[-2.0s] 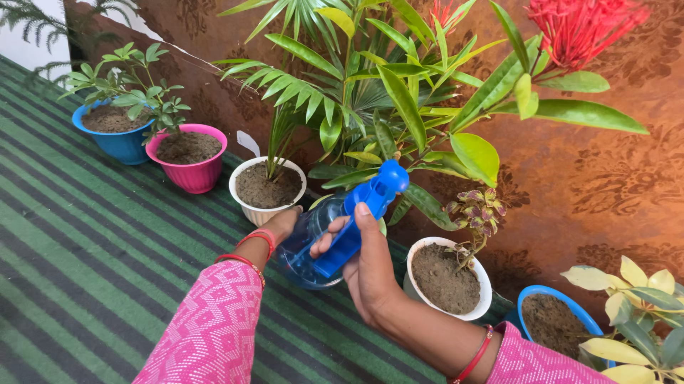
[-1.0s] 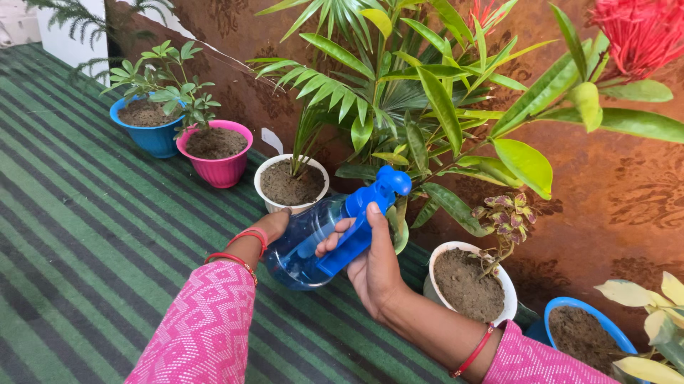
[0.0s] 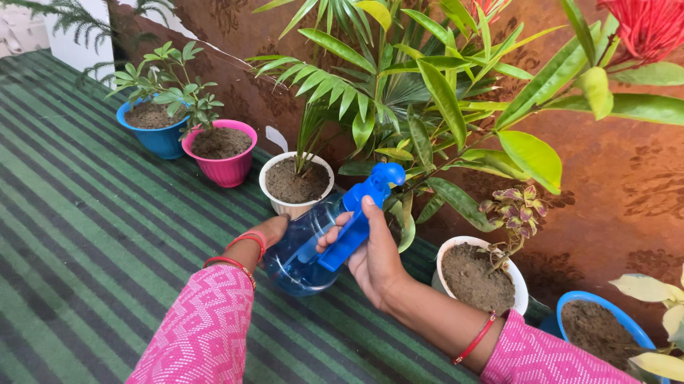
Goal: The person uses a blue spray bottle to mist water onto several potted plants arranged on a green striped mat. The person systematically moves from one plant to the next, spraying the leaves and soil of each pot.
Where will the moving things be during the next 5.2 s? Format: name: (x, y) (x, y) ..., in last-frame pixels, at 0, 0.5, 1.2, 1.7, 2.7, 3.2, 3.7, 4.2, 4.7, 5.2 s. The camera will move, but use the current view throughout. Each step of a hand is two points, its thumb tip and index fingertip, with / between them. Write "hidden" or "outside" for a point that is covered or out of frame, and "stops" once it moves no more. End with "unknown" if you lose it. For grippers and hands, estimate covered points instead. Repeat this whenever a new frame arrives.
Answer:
blue pump spray bottle: (327, 233) (324, 233) (323, 240) (328, 243) (395, 234) (405, 235) (397, 248) (396, 243) (397, 244) (396, 226)
left hand: (288, 210)/(279, 224) (285, 210)/(278, 227) (286, 213)/(281, 230) (290, 213)/(289, 233) (372, 210)/(391, 228) (384, 196)/(397, 218) (386, 200)/(396, 220) (379, 198)/(392, 219) (384, 201)/(395, 220) (377, 195)/(395, 214)
right hand: (373, 197)/(342, 222) (373, 195)/(342, 220) (379, 197)/(345, 221) (389, 201)/(353, 224) (373, 264)/(355, 272) (360, 292)/(353, 290) (341, 306)/(338, 293) (351, 303)/(342, 291) (345, 297)/(340, 291) (368, 270)/(353, 267)

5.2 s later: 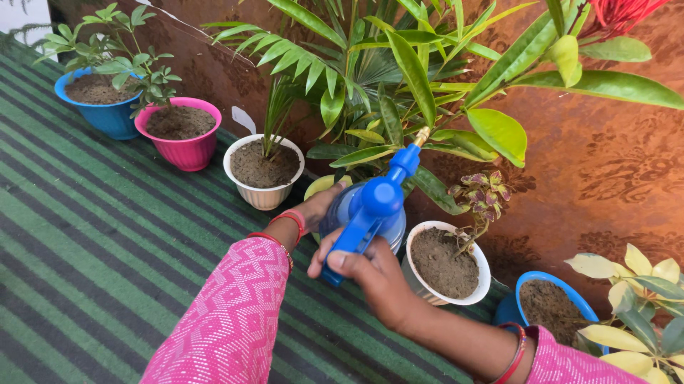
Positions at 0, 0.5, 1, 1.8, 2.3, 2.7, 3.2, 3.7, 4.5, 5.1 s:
blue pump spray bottle: (366, 213) (363, 219) (364, 221) (362, 228) (361, 227) (352, 233) (349, 236) (349, 238) (349, 223) (347, 218)
left hand: (346, 182)/(365, 201) (343, 187)/(356, 205) (339, 187)/(350, 206) (342, 197)/(353, 225) (339, 199)/(347, 228) (349, 203)/(348, 234) (337, 211)/(330, 246) (335, 215)/(326, 253) (322, 201)/(314, 245) (320, 199)/(314, 240)
right hand: (336, 258)/(320, 255) (330, 261)/(315, 261) (331, 265)/(316, 263) (347, 247)/(324, 256) (350, 238)/(329, 250) (346, 243)/(323, 255) (360, 229)/(331, 250) (365, 216)/(337, 240) (393, 184)/(356, 217) (387, 183)/(359, 215)

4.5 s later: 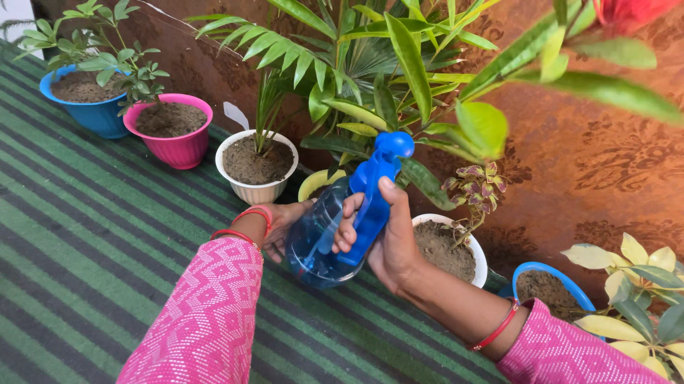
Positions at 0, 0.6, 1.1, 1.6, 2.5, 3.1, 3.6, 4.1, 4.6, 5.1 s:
blue pump spray bottle: (344, 219) (342, 214) (346, 186) (338, 156) (333, 154) (331, 155) (332, 155) (335, 158) (343, 157) (352, 160)
left hand: (317, 197)/(310, 242) (315, 195)/(310, 237) (313, 169)/(305, 210) (270, 145)/(264, 175) (256, 141)/(260, 158) (253, 147)/(257, 165) (254, 146)/(258, 166) (261, 144)/(260, 163) (270, 138)/(276, 157) (281, 140)/(280, 161)
right hand: (387, 178)/(350, 212) (381, 178)/(354, 210) (377, 165)/(356, 192) (385, 118)/(349, 159) (401, 149)/(357, 182) (389, 143)/(354, 173) (384, 148)/(351, 176) (396, 159)/(354, 187) (392, 167)/(353, 191) (404, 167)/(363, 192)

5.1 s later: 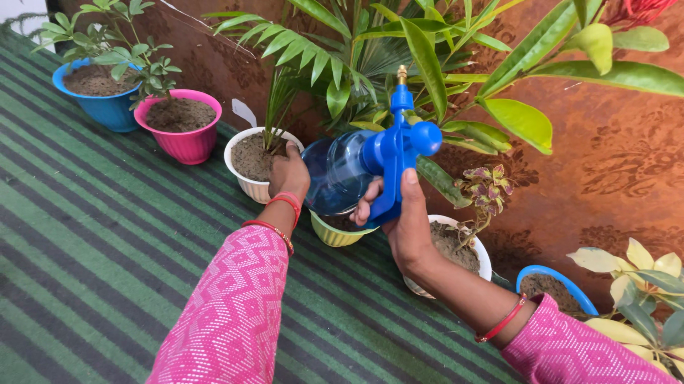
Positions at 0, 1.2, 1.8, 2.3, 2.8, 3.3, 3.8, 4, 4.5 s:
blue pump spray bottle: (361, 162) (365, 165) (382, 146) (382, 146) (376, 151) (361, 164) (332, 172) (325, 174) (325, 183)
left hand: (290, 141)/(287, 162) (296, 147)/(289, 169) (315, 135)/(308, 154) (320, 133)/(311, 150) (310, 132)/(302, 147) (299, 143)/(288, 161) (265, 146)/(249, 165) (260, 146)/(238, 163) (270, 152)/(250, 172)
right hand: (415, 169)/(373, 193) (423, 164)/(381, 192) (466, 137)/(402, 166) (459, 127)/(405, 156) (449, 141)/(394, 167) (434, 140)/(386, 162) (402, 139)/(361, 163) (395, 145)/(350, 172) (394, 150)/(352, 177)

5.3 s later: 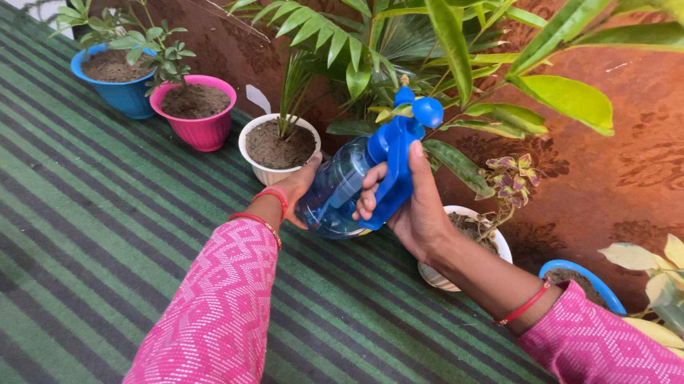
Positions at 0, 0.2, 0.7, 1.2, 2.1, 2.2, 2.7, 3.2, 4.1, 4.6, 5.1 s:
blue pump spray bottle: (358, 176) (362, 184) (382, 193) (391, 205) (403, 256) (406, 257) (389, 243) (359, 223) (407, 252) (377, 248) (380, 271)
left hand: (318, 152)/(318, 186) (329, 158)/(337, 193) (343, 176)/(337, 198) (363, 169)/(373, 198) (409, 190)/(380, 199) (416, 200)/(382, 210) (397, 185)/(380, 190) (398, 187)/(376, 189) (424, 201)/(397, 206) (419, 200)/(382, 202) (405, 196)/(408, 229)
right hand: (422, 144)/(371, 183) (399, 159)/(364, 196) (449, 143)/(397, 186) (415, 164)/(401, 194) (428, 187)/(386, 209) (428, 190)/(385, 218) (411, 184)/(372, 208) (408, 184)/(372, 205) (425, 217)/(400, 224) (421, 232)/(405, 248) (417, 193)/(380, 241)

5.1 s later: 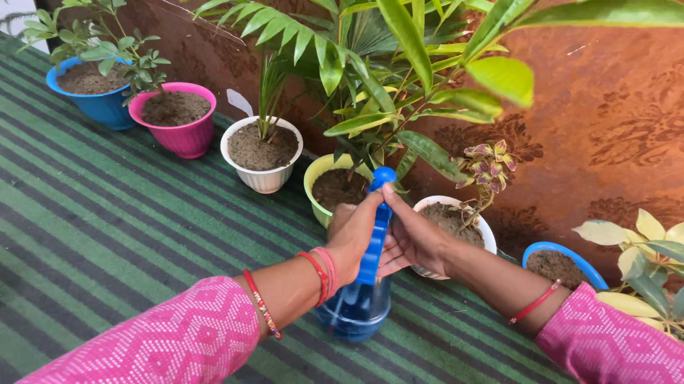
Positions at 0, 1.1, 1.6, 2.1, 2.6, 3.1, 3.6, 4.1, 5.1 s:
blue pump spray bottle: (361, 267) (342, 223) (385, 235) (356, 228) (365, 211) (367, 185) (346, 208) (326, 224) (363, 259)
left hand: (381, 189)/(386, 222) (389, 183)/(379, 184) (343, 180)/(339, 199) (325, 193)/(335, 233) (328, 190)/(345, 230) (331, 168)/(357, 197) (315, 193)/(320, 234) (293, 207)/(289, 247) (337, 249)/(339, 287)
right hand: (393, 186)/(361, 237) (392, 182)/(361, 203) (390, 195)/(382, 216) (406, 158)/(380, 195) (432, 146)/(395, 185) (430, 125)/(396, 170) (417, 145)/(384, 180) (409, 172)/(373, 205) (432, 207)/(403, 238)

